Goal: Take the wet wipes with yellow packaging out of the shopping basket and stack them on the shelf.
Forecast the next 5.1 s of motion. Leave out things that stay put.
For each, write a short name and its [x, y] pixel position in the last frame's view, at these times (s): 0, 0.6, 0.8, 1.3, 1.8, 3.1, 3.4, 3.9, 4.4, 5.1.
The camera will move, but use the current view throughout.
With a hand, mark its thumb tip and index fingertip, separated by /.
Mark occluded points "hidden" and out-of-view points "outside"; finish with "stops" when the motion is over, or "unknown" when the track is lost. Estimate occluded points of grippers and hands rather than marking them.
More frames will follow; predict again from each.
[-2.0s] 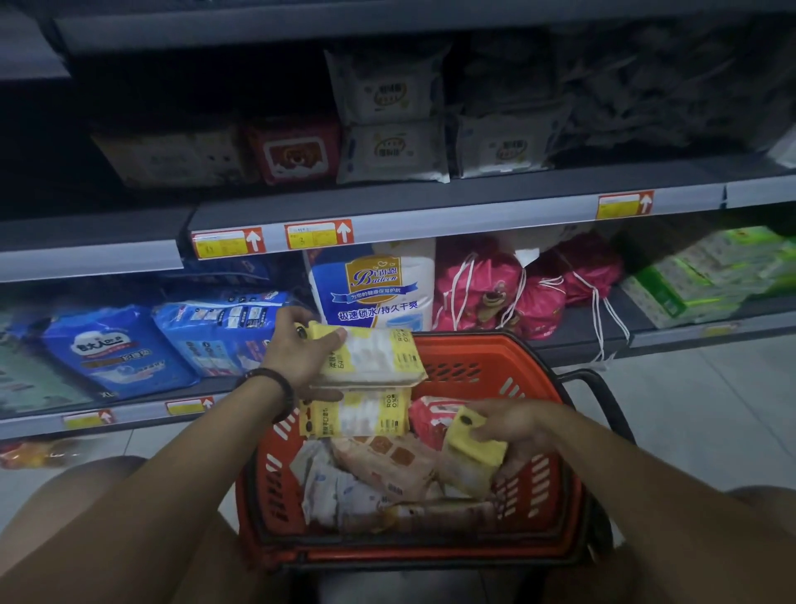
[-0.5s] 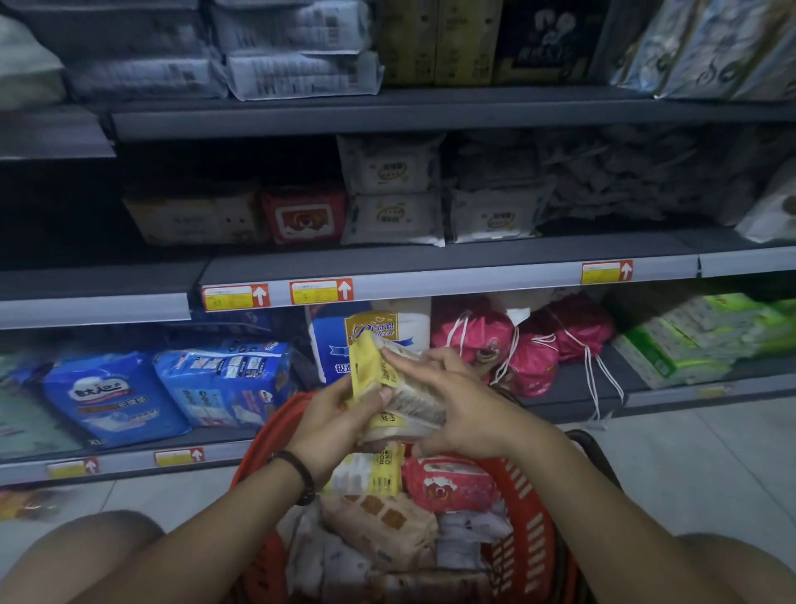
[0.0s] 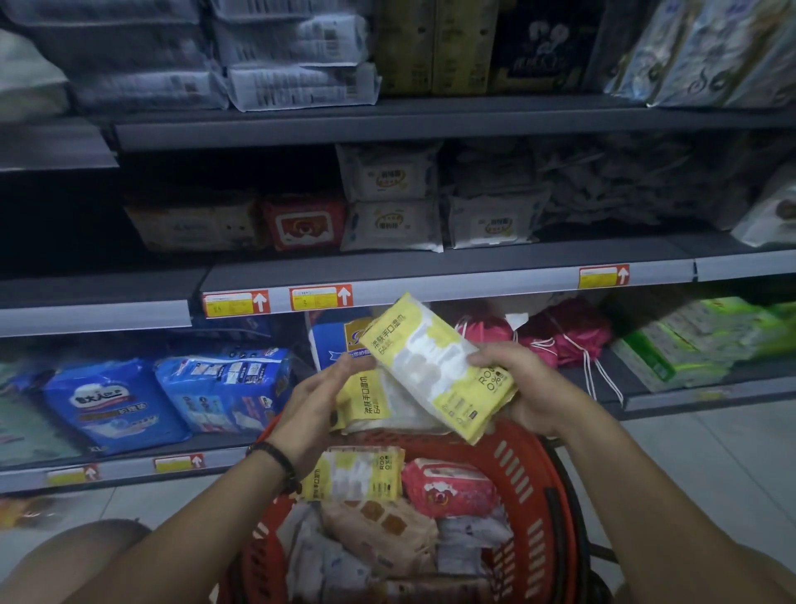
yellow wet wipes pack: [386, 401] [367, 374] [378, 348] [464, 156] [473, 86] hidden hidden hidden hidden hidden
yellow wet wipes pack: [437, 367] [395, 337] [412, 313] [509, 110] [484, 41] hidden hidden hidden hidden hidden
yellow wet wipes pack: [352, 475] [352, 475] [352, 475] [352, 475] [352, 475] [352, 475] [347, 470] [343, 463] [339, 452] [340, 429]
yellow wet wipes pack: [429, 590] [429, 590] [429, 590] [429, 590] [429, 590] [429, 590] [429, 590] [429, 590] [416, 596] [419, 505]
left hand: [354, 347]/[379, 360] [335, 318]/[344, 343] [348, 284]/[358, 314] [472, 149]/[407, 107] [454, 75]/[454, 32] [324, 456]/[318, 441] [329, 469]/[324, 448] [323, 470]/[318, 427] [331, 457]/[323, 420] [326, 403]/[334, 386]
right hand: [465, 364]/[449, 370] [437, 377]/[447, 303] [447, 339]/[457, 289] [551, 119]/[586, 93] [507, 16]/[533, 22] [368, 488]/[382, 446] [362, 492]/[379, 456] [376, 468]/[383, 452] [403, 590]/[417, 570] [424, 495]/[426, 489]

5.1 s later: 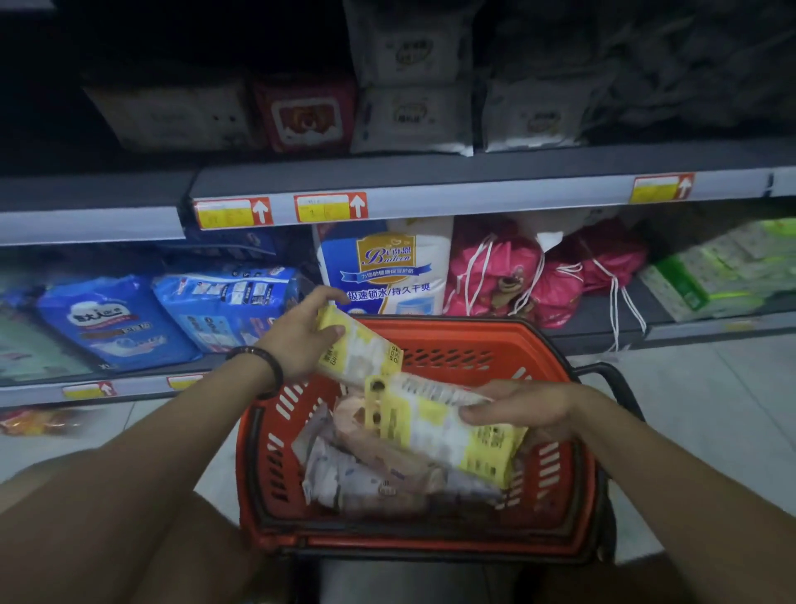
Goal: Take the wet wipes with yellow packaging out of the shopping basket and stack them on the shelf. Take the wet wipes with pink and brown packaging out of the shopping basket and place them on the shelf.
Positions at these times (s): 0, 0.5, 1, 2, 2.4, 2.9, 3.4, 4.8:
yellow wet wipes pack: [358, 351] [392, 326] [417, 332] [491, 99] outside outside outside outside
yellow wet wipes pack: [442, 427] [451, 312] [440, 291] [536, 17] outside outside outside outside
pink wet wipes pack: [461, 407] [461, 407] [461, 407] hidden hidden hidden hidden [442, 401]
left hand: [341, 324]/[350, 306] [389, 265]/[397, 299] [396, 260]/[394, 282] [469, 155]/[398, 23] outside outside [476, 96]/[464, 88] [361, 412]/[358, 384]
right hand: [453, 420]/[449, 412] [479, 350]/[451, 326] [489, 297]/[467, 297] [603, 76]/outside outside outside [591, 44]/[589, 56] [439, 416]/[438, 392]

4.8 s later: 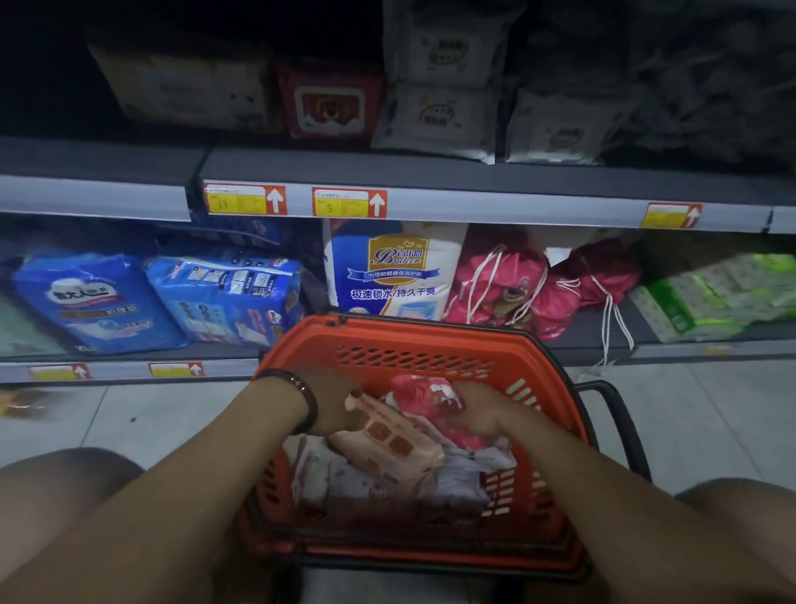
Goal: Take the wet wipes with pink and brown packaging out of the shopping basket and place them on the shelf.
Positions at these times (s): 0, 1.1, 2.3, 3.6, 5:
pink wet wipes pack: [442, 408] [356, 166] [330, 142] stops
brown wet wipes pack: [388, 442] [388, 442] [393, 446] [393, 415] [104, 85]
left hand: [368, 418]/[364, 388] [328, 176]/[283, 124] [365, 450]/[368, 420] [350, 378]/[333, 375] outside
right hand: [439, 424]/[438, 399] [415, 198]/[417, 167] [420, 446]/[436, 417] [419, 437]/[422, 430] [149, 142]/[206, 40]

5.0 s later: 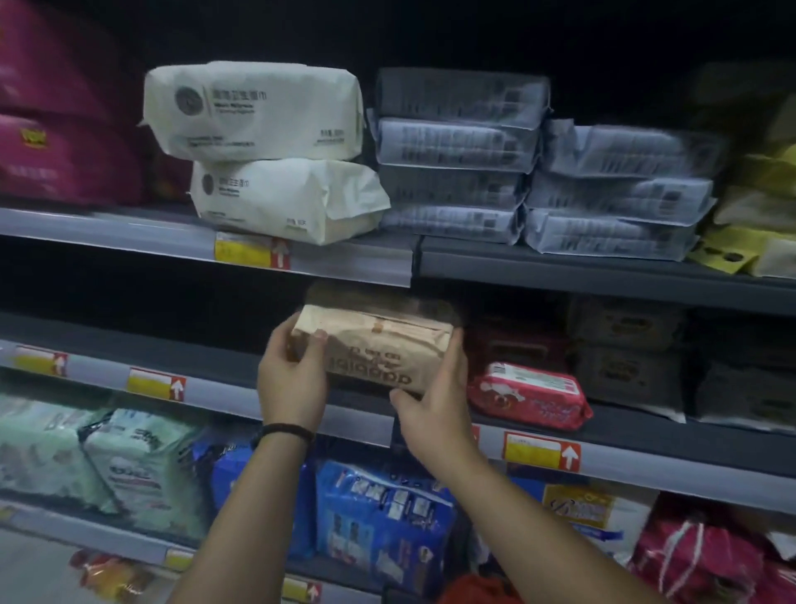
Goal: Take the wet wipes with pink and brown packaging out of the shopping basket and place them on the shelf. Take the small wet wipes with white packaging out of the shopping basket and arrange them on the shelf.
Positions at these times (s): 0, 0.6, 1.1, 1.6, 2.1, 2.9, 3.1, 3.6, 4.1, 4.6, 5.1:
small white wet wipes pack: hidden hidden hidden hidden hidden outside outside outside [654, 584] [635, 507] [575, 476]
small white wet wipes pack: outside outside outside outside outside outside outside outside outside outside [649, 404]
left hand: [320, 333]/[308, 314] [353, 405]/[322, 361] outside outside outside outside outside outside/[701, 585] [696, 597]/[673, 565] [683, 511]/[639, 475] [589, 466]/[568, 444]
right hand: [394, 391]/[455, 325] [418, 443]/[424, 387] outside outside outside outside outside outside outside [755, 556]/outside [615, 402]/[696, 388]

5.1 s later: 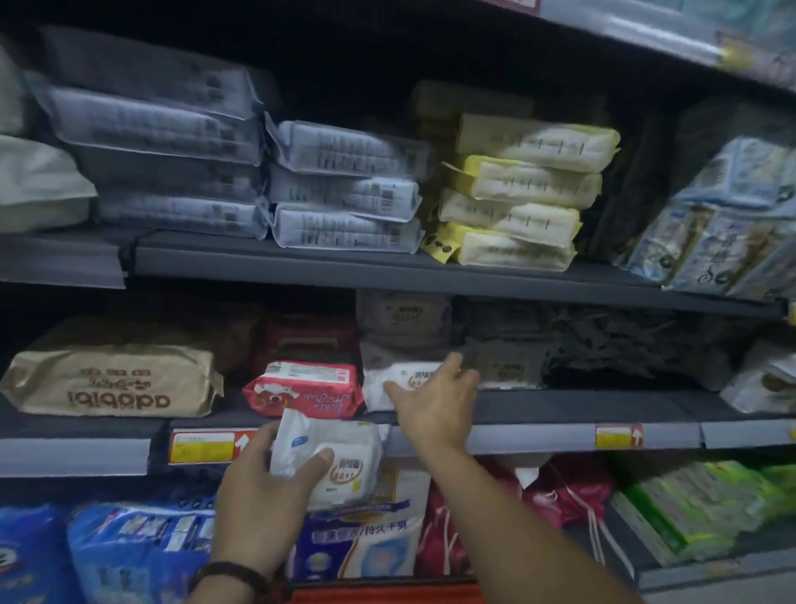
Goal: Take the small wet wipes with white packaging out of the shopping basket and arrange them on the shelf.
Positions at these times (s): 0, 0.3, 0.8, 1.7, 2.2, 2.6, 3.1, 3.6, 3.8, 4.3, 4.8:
small white wet wipes pack: [327, 461] [346, 449] [409, 440] [422, 380] stops
small white wet wipes pack: outside outside outside outside outside outside outside outside outside outside [387, 592]
small white wet wipes pack: hidden hidden hidden hidden outside outside outside outside outside [444, 546] [436, 540]
left hand: [334, 449]/[315, 432] [348, 444]/[329, 422] [374, 436]/[383, 414] [373, 461]/[382, 464] outside outside outside outside outside [346, 554]/[362, 517] [416, 566]/[382, 530]
right hand: [386, 382]/[448, 361] [411, 368]/[454, 356] [384, 465]/[445, 414] [417, 387]/[460, 374] outside outside outside outside outside [476, 568]/[444, 566] [471, 571]/[498, 532]

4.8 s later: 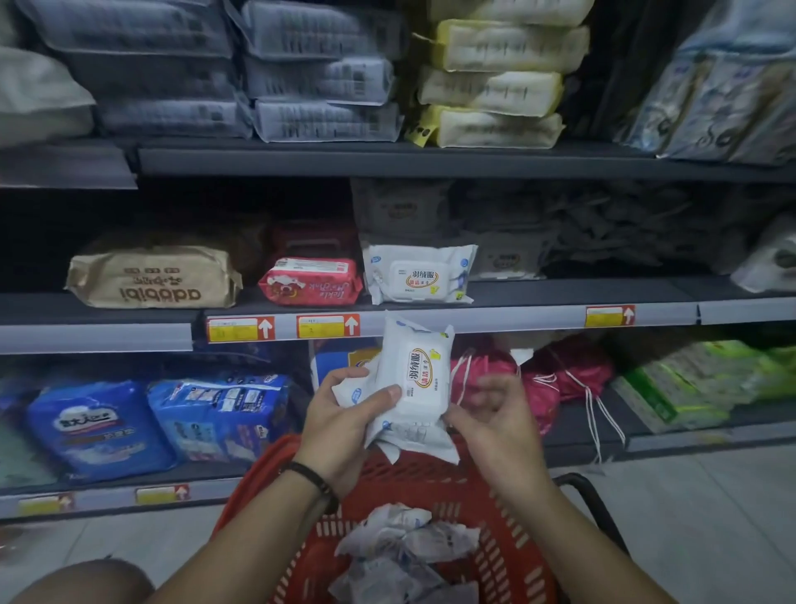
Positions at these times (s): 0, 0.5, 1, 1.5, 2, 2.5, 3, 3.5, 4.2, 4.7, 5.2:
small white wet wipes pack: [367, 405] [399, 383] [447, 351] [477, 343] [521, 285] [533, 267] [529, 271] stops
small white wet wipes pack: [417, 384] [453, 406] [541, 272] [510, 270] hidden hidden hidden hidden hidden hidden hidden
small white wet wipes pack: [383, 529] [383, 529] [383, 529] [383, 529] [383, 529] [383, 529] [383, 529] [383, 529] [383, 529] [375, 516] [400, 455]
small white wet wipes pack: [442, 542] [442, 542] [442, 542] [442, 542] [442, 542] [442, 542] [442, 542] [442, 542] [442, 542] [438, 551] [461, 535]
left hand: [398, 399]/[372, 378] [413, 391]/[390, 383] [438, 357]/[438, 332] [463, 348]/[470, 325] [512, 282]/[509, 268] [498, 313]/[520, 277] [530, 324]/[515, 278] [370, 509]/[373, 506] [366, 528]/[357, 517] [355, 532]/[363, 487] [406, 469]/[397, 453]
right hand: [445, 405]/[471, 379] [444, 432]/[456, 351] [521, 275]/[564, 254] [515, 266]/[537, 249] [516, 290]/[553, 259] [498, 282]/[565, 267] [534, 294]/[566, 267] [440, 462]/[449, 459] [404, 547]/[387, 512] [403, 523]/[392, 500] [448, 464]/[452, 461]

